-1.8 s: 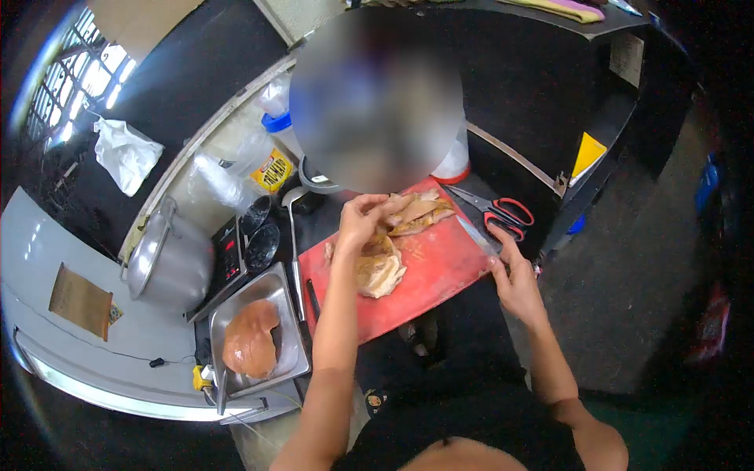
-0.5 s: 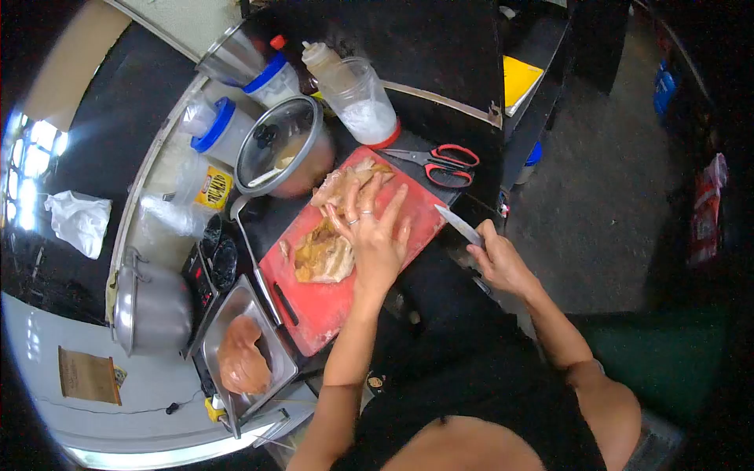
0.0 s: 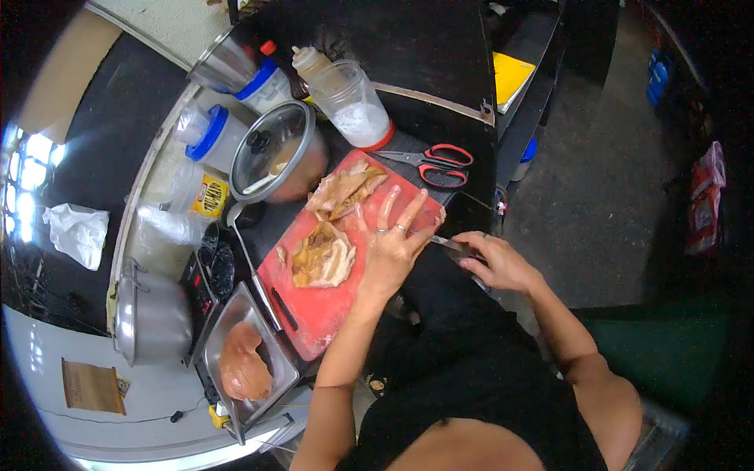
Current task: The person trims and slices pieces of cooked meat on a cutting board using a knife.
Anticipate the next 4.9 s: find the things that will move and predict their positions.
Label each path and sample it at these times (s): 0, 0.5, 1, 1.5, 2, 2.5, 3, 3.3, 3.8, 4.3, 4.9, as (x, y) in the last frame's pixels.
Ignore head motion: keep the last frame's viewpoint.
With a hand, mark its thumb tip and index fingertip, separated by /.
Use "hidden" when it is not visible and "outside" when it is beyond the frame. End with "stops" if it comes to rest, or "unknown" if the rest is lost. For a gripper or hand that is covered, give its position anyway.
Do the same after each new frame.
black-handled kitchen knife: (457, 247) (469, 228) (436, 222) (465, 249) (481, 233) (483, 236) (488, 235) (492, 235) (491, 233) stops
left hand: (430, 242)/(434, 230) (422, 253)/(421, 241) (407, 253)/(399, 249) (407, 254)/(398, 250) (432, 237)/(427, 234) (442, 220)/(436, 223) (444, 207)/(429, 218) (433, 203)/(416, 212) (430, 209)/(423, 199) (446, 208)/(436, 196) (409, 196)/(402, 191)
right hand: (464, 260)/(464, 241) (481, 245)/(481, 236) (446, 233)/(444, 241) (478, 255)/(480, 262) (493, 244)/(492, 248) (496, 246)/(495, 250) (501, 246)/(501, 250) (504, 245)/(503, 251) (503, 245)/(501, 248) (511, 241)/(508, 244) (505, 241)/(500, 244)

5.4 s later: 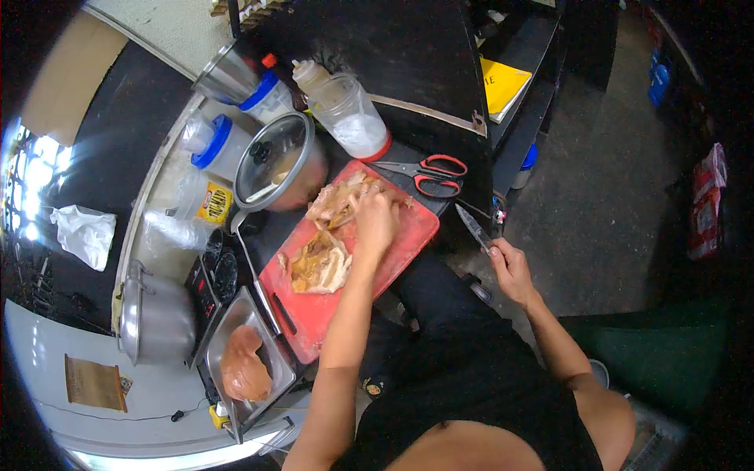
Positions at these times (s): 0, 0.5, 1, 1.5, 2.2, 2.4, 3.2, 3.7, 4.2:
black-handled kitchen knife: (481, 235) (480, 237) (478, 237) (479, 238) (472, 232) (465, 225) (374, 260) (355, 264) (332, 274)
left hand: (395, 207)/(400, 201) (402, 206)/(390, 193) (398, 209)/(390, 206) (390, 209)/(391, 198) (396, 233)/(392, 222) (387, 260)/(388, 252) (296, 272)/(292, 270) (294, 288)/(287, 290) (323, 292)/(308, 287)
right hand: (493, 248)/(490, 251) (493, 251)/(490, 253) (490, 252)/(488, 253) (491, 251)/(488, 252) (484, 254)/(479, 253) (480, 259)/(476, 240) (403, 282)/(389, 261) (384, 275)/(369, 262) (370, 273)/(344, 266)

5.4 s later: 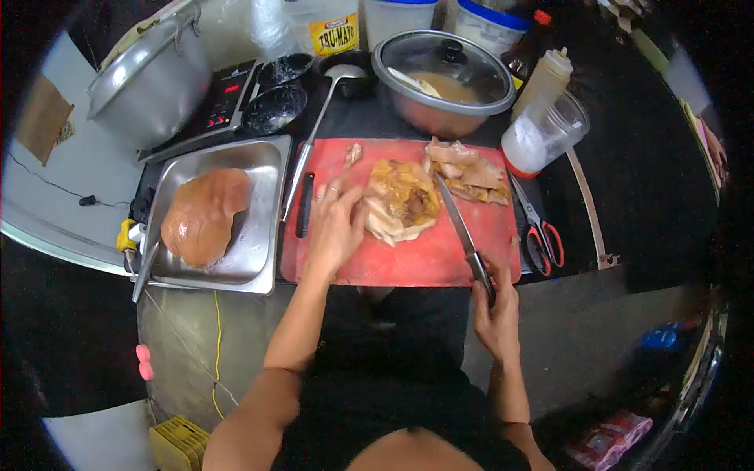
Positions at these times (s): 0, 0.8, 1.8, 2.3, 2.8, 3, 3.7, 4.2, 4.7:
black-handled kitchen knife: (464, 239) (432, 267) (409, 249) (391, 230) (409, 242) (430, 241) (465, 251) (454, 242) (450, 239)
large chunk of cooked meat: (399, 201) (404, 203) (404, 203) (403, 202) (401, 200) (406, 201) (404, 218) (413, 220) (415, 220)
left hand: (360, 208)/(368, 195) (383, 238)/(380, 221) (382, 241)/(371, 221) (382, 240)/(371, 222) (374, 232)/(367, 215) (361, 192)/(369, 180) (393, 239)/(385, 215) (427, 233)/(422, 196) (431, 228)/(427, 192)
right hand: (480, 283)/(483, 258) (465, 307)/(461, 281) (444, 302)/(433, 270) (427, 284)/(408, 239) (448, 293)/(432, 260) (462, 294)/(454, 260) (479, 300)/(485, 269) (460, 311)/(471, 265) (461, 312)/(470, 263)

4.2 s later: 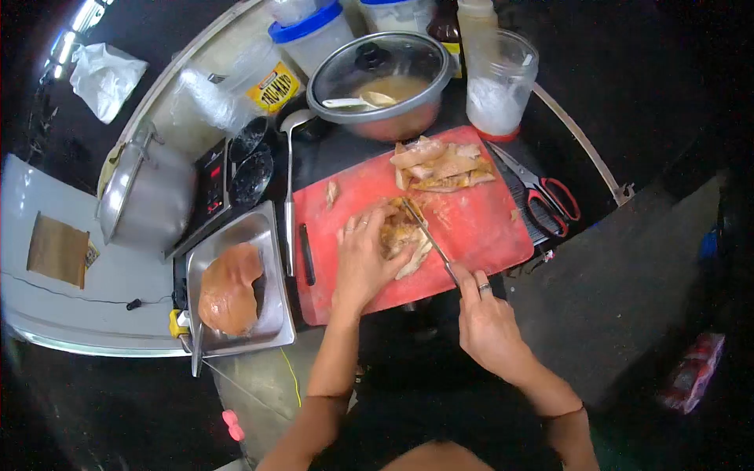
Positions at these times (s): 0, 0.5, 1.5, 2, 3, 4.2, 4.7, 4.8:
black-handled kitchen knife: (436, 246) (434, 243) (414, 221) (417, 223) (409, 221) (438, 261) (481, 305) (497, 308)
large chunk of cooked meat: (398, 235) (402, 231) (395, 229) (395, 231) (392, 234) (393, 244) (389, 259) (389, 259)
white slice of meat: hidden hidden hidden hidden hidden (422, 218) (435, 229) (437, 228)
left hand: (411, 245)/(392, 212) (414, 239)/(396, 206) (415, 240)/(396, 209) (413, 241)/(397, 210) (412, 242)/(394, 212) (406, 240)/(385, 205) (431, 223)/(439, 212) (431, 220)/(440, 208)
right hand: (467, 311)/(460, 264) (469, 312)/(460, 261) (445, 275)/(432, 232) (444, 272)/(433, 232) (442, 270)/(432, 238) (478, 324)/(469, 282) (519, 349)/(510, 316) (527, 348)/(521, 316)

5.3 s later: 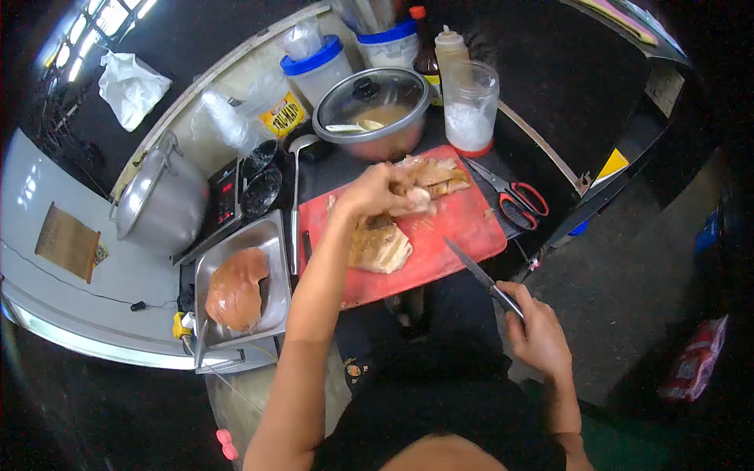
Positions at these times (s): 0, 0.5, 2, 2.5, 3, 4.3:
black-handled kitchen knife: (484, 279) (486, 273) (426, 247) (427, 250) (413, 244) (395, 225)
large chunk of cooked meat: (377, 244) (377, 244) (375, 235) (378, 219) (377, 218) (360, 206)
white slice of meat: (416, 199) (419, 176) stops
left hand: (414, 206)/(411, 193) (422, 173)/(424, 159) (386, 253)/(381, 221) (383, 244)/(374, 226) (391, 246)/(379, 225) (392, 243)/(382, 227)
right hand: (511, 315)/(505, 285) (512, 311)/(508, 280) (455, 290)/(447, 257) (457, 288)/(447, 256) (452, 292)/(438, 253) (428, 268)/(413, 235)

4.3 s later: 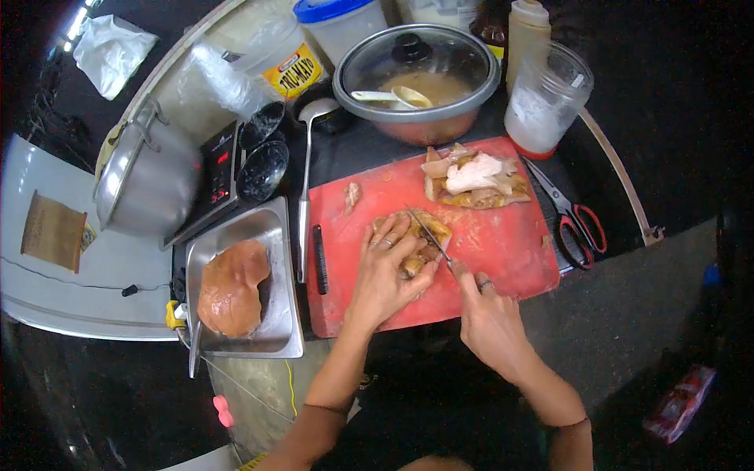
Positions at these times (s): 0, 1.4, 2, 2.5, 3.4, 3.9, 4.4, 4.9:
black-handled kitchen knife: (438, 245) (440, 251) (478, 305) (598, 277) (478, 261) (461, 255) (486, 238) (463, 253)
large chunk of cooked meat: (410, 247) (412, 251) (418, 264) (408, 298) stops
small browned strip of meat: (436, 227) (436, 227) (436, 227) (446, 210) (420, 241) (426, 247) (437, 245) (425, 245)
left hand: (431, 267)/(421, 243) (432, 262)/(422, 241) (445, 269)/(428, 242) (447, 236)/(448, 214) (442, 242)/(445, 235) (446, 246)/(448, 240) (450, 244)/(451, 242) (443, 248)/(444, 242)
right hand: (471, 307)/(462, 264) (474, 314)/(464, 273) (506, 357)/(504, 322) (579, 348)/(582, 320) (498, 288)/(498, 240) (480, 278)/(474, 234) (496, 265)/(490, 230) (479, 281)/(467, 244)

